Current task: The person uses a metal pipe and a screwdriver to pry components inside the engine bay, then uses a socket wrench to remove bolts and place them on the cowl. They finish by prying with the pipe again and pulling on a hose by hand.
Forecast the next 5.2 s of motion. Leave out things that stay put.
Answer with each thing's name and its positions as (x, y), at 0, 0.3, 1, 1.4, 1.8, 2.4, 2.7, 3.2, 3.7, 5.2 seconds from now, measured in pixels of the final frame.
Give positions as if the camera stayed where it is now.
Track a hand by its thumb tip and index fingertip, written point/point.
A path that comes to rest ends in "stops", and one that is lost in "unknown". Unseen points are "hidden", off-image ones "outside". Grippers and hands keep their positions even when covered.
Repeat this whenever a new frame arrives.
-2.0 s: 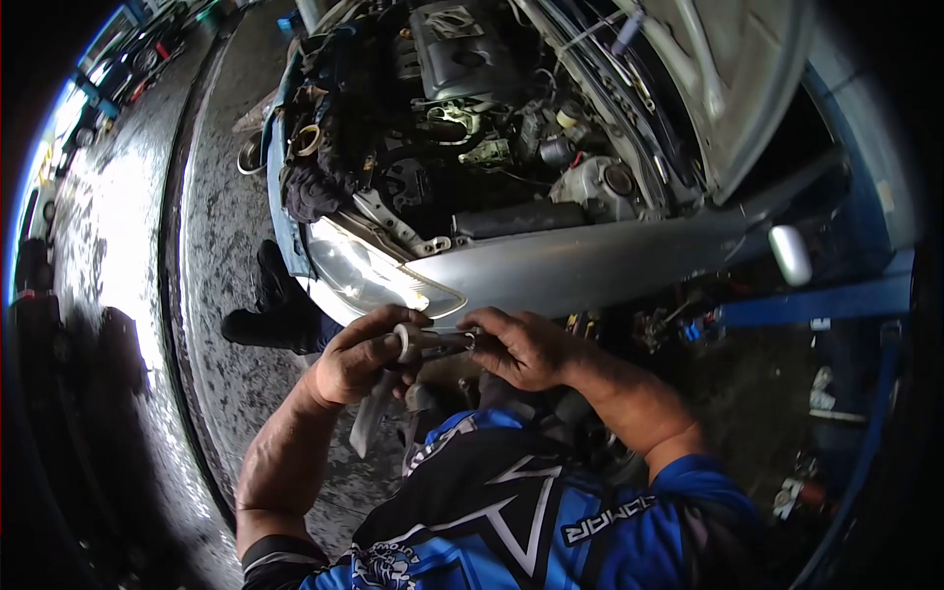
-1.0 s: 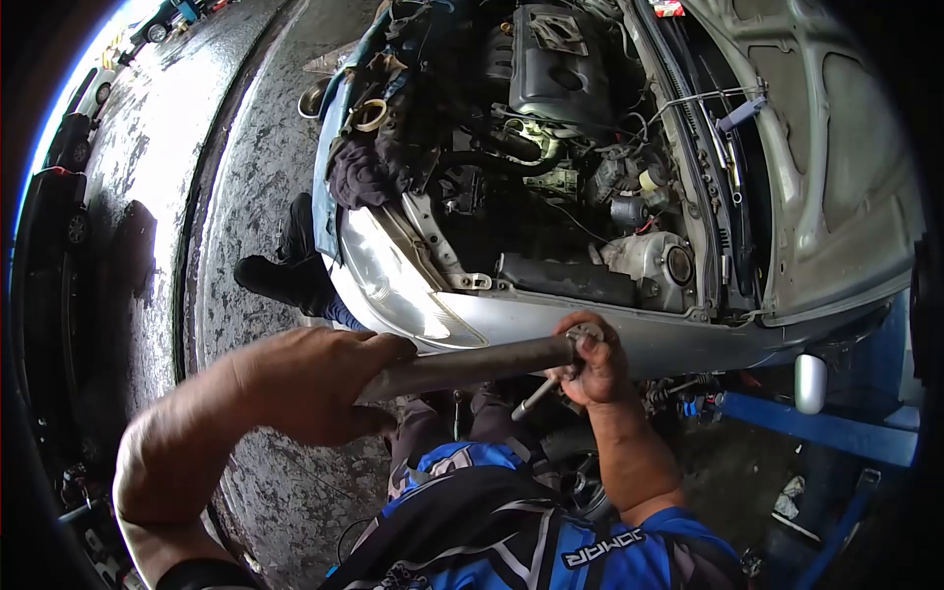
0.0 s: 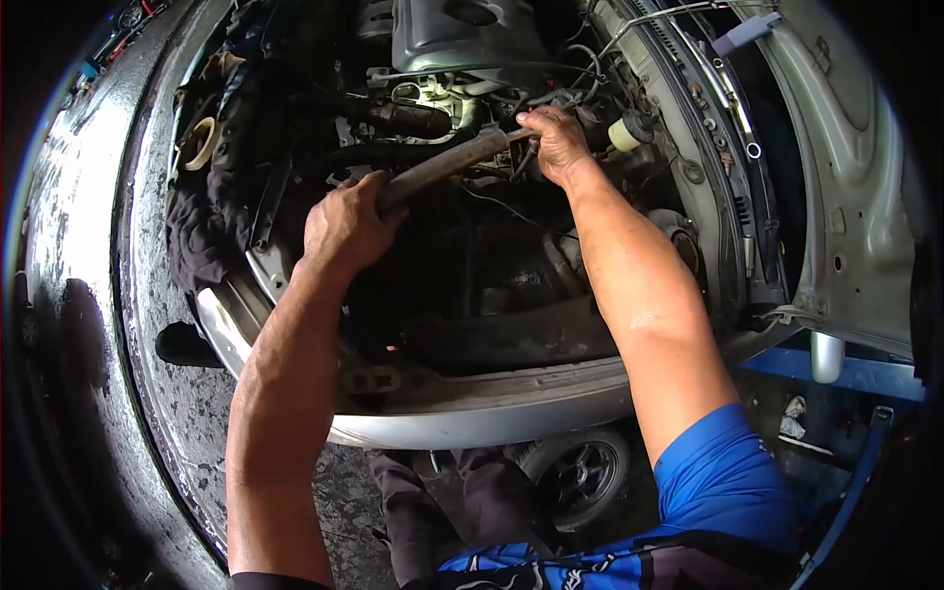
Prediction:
metal pipe: (420, 174) (422, 180) (434, 193) (378, 79) (360, 92) (423, 107) (431, 146) (392, 137) (364, 152) (349, 113)
ratchet wrench with red and black handle: (518, 134) (511, 138) (520, 179) (503, 103) (503, 115) (514, 124) (514, 131) (506, 120) (455, 132) (439, 114)
left hand: (404, 210)/(388, 173) (399, 215)/(383, 181) (398, 217)/(394, 177) (341, 89)/(341, 69) (326, 104)/(328, 80) (395, 113)/(390, 88) (397, 171)/(379, 156) (345, 163)/(344, 131) (314, 177)/(322, 151) (306, 121)/(310, 102)
right hand: (520, 114)/(525, 113) (503, 120)/(509, 119) (547, 182)/(529, 176) (523, 129)/(540, 133) (528, 129)/(540, 131) (516, 134)/(529, 132) (537, 131)/(533, 128) (527, 126)/(518, 117) (474, 129)/(463, 126) (460, 116)/(462, 112)

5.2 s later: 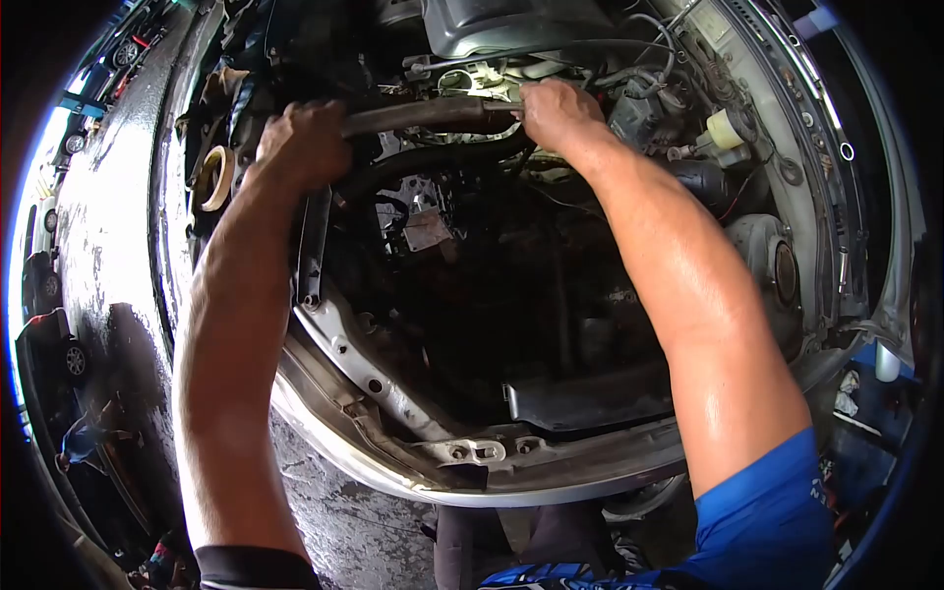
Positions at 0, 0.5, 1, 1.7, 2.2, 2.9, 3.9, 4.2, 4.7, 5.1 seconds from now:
metal pipe: (391, 117) (380, 133) (403, 149) (396, 111) (372, 92) (291, 99) (371, 86) (408, 91) (415, 97) (412, 98)
ratchet wrench with red and black handle: (503, 106) (482, 121) (503, 118) (503, 110) (487, 115) (496, 88) (484, 100) (499, 102) hidden hidden
left hand: (338, 134)/(339, 109) (330, 156)/(326, 130) (351, 183)/(345, 158) (348, 129)/(341, 104) (310, 91)/(308, 67) (245, 135)/(242, 120) (323, 89)/(327, 65) (373, 105)/(357, 90) (398, 109)/(360, 94) (399, 113)/(358, 99)
right hand: (529, 107)/(530, 102) (513, 131)/(519, 120) (520, 116)/(514, 114) (518, 116)/(530, 115) (497, 125)/(518, 127) (527, 105)/(540, 108) (500, 112)/(516, 109) (514, 113)/(522, 112) (522, 106)/(516, 103) (520, 109)/(516, 107)

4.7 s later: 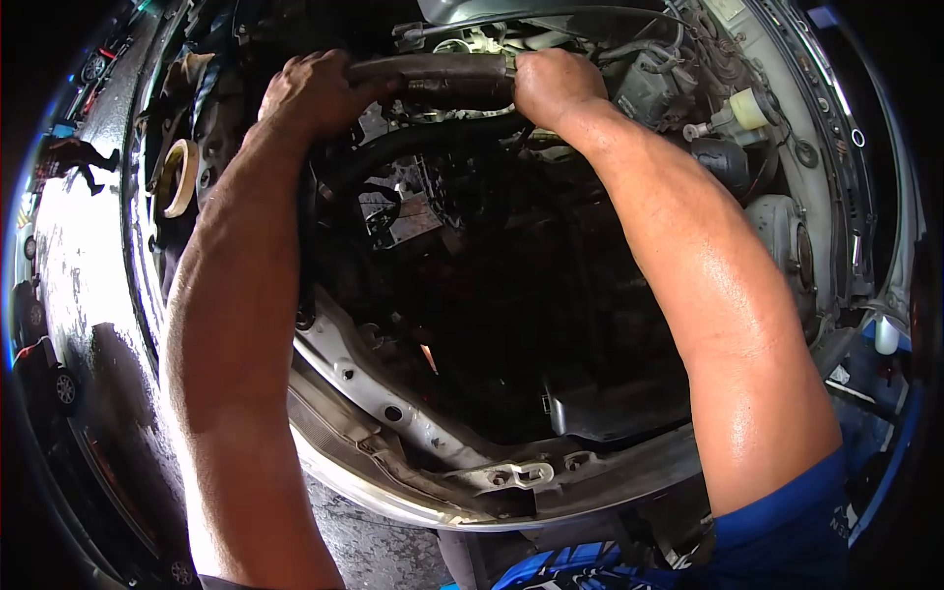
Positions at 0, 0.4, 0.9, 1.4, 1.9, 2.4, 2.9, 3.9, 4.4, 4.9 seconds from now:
metal pipe: (410, 66) (407, 68) (407, 70) (402, 97) (526, 194) (455, 156) (454, 155) (440, 90) (430, 70) (430, 106)
left hand: (392, 80)/(345, 66) (393, 84)/(342, 72) (396, 85)/(343, 73) (398, 115)/(334, 106) (540, 279)/(495, 245) (406, 222)/(378, 181) (415, 212)/(392, 174) (388, 89)/(380, 64) (368, 69)/(366, 33) (359, 142)/(356, 109)
right hand: (533, 77)/(525, 74) (532, 80)/(524, 78) (533, 81)/(524, 80) (520, 76)/(520, 74) (534, 82)/(533, 80) (565, 98)/(554, 90) (561, 93)/(548, 88) (550, 99)/(555, 91) (551, 109)/(557, 104) (562, 94)/(560, 86)

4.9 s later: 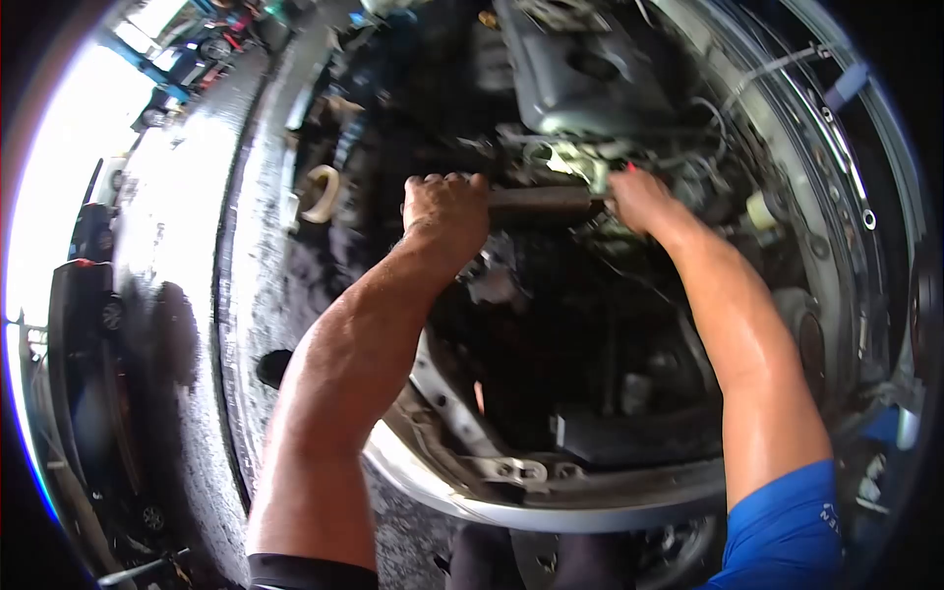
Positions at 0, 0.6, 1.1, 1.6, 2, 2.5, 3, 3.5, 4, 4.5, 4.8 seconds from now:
metal pipe: (516, 199) (372, 208) (374, 211) (375, 211) (374, 210) (377, 210) (371, 212) stops
ratchet wrench with red and black handle: (600, 198) (592, 168) (579, 161) (575, 226) (586, 252) (575, 230) (575, 180) (552, 216) (575, 220) (552, 268) (544, 241)
left hand: (466, 214)/(467, 191) (342, 246)/(324, 232) stops
right hand: (617, 199)/(617, 192) (601, 189)/(604, 199) (605, 189)/(602, 186) (606, 213)/(600, 214) (607, 217)/(600, 224) (611, 213)/(600, 218) (615, 192)/(609, 191) (601, 208)/(592, 210) (622, 221)/(612, 220) (593, 240)/(587, 242) (590, 239)/(584, 237)

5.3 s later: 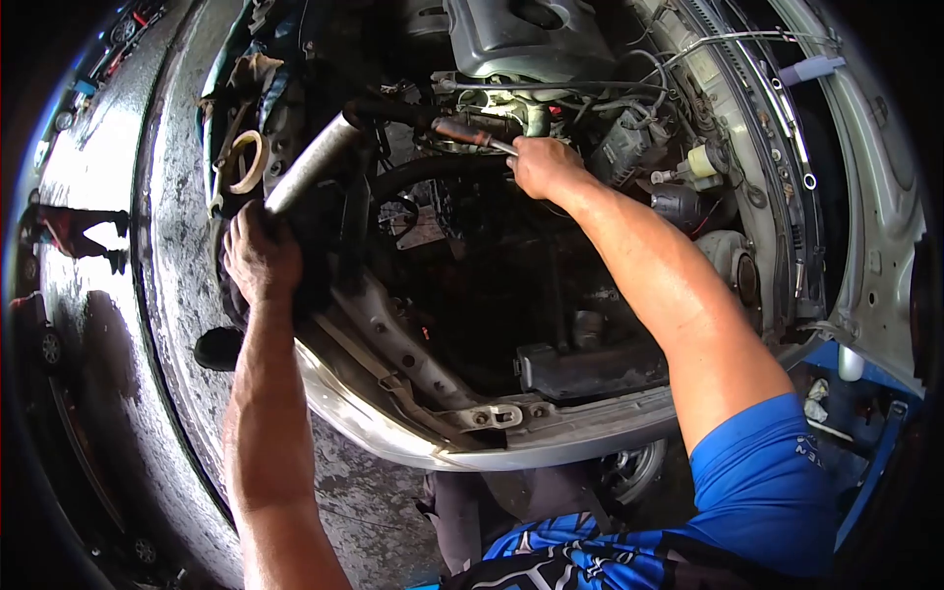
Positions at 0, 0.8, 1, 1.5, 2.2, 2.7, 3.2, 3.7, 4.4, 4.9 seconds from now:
metal pipe: (302, 173) (358, 105) (378, 95) (443, 124) (451, 130) (449, 130) (446, 129) (446, 131) (450, 134) (467, 178)
left hand: (277, 214)/(258, 199) (312, 106)/(323, 85) (336, 93)/(349, 73) (427, 138)/(415, 111) (472, 149)/(432, 123) (472, 149)/(426, 124) (474, 152)/(424, 125) (473, 152)/(422, 124) (470, 156)/(424, 129) (472, 206)/(426, 194)
right hand: (514, 160)/(515, 153) (516, 153)/(531, 154) (517, 155)/(532, 157) (516, 157)/(526, 154) (535, 160)/(530, 159) (534, 159)/(529, 156) (535, 164)/(531, 159) (536, 164)/(532, 161) (536, 166)/(530, 158) (528, 159)/(526, 151)

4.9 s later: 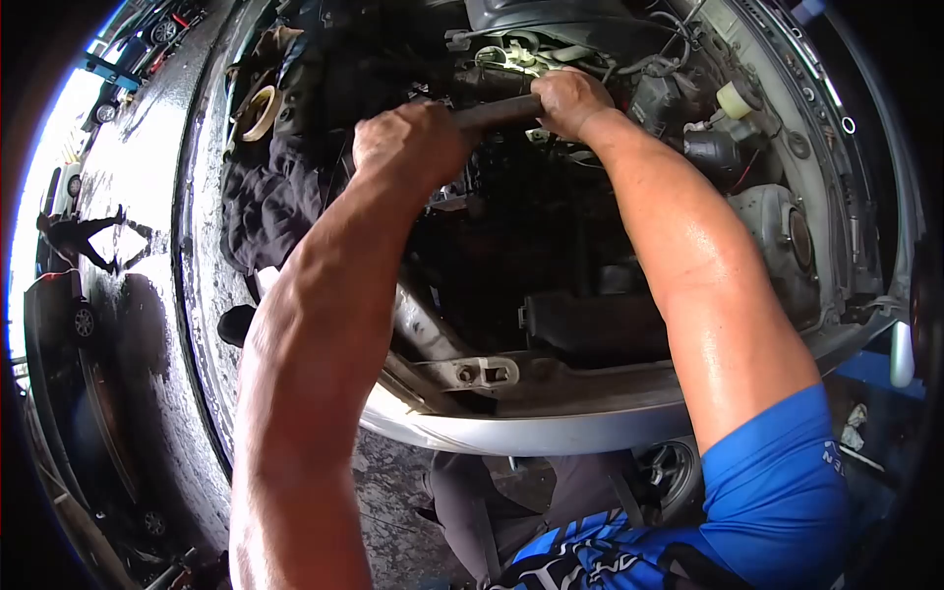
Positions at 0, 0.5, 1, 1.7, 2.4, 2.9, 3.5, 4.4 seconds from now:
metal pipe: (475, 118) (284, 150) (261, 126) (266, 114) stops
ratchet wrench with red and black handle: hidden (516, 78) (519, 87) (549, 143) (564, 188) (585, 187) (525, 81) (527, 173)
left hand: (472, 132)/(427, 126) (276, 211)/(265, 203) (314, 155)/(268, 130) (336, 162)/(315, 142) (334, 165)/(312, 146) (333, 166)/(312, 145) (334, 163)/(311, 144) (335, 150)/(293, 113)
right hand: (544, 105)/(542, 97) (556, 88)/(560, 83) (569, 116)/(556, 116) (571, 112)/(566, 108) (564, 132)/(554, 132) (560, 143)/(552, 130) (559, 123)/(558, 120) (563, 126)/(550, 123)

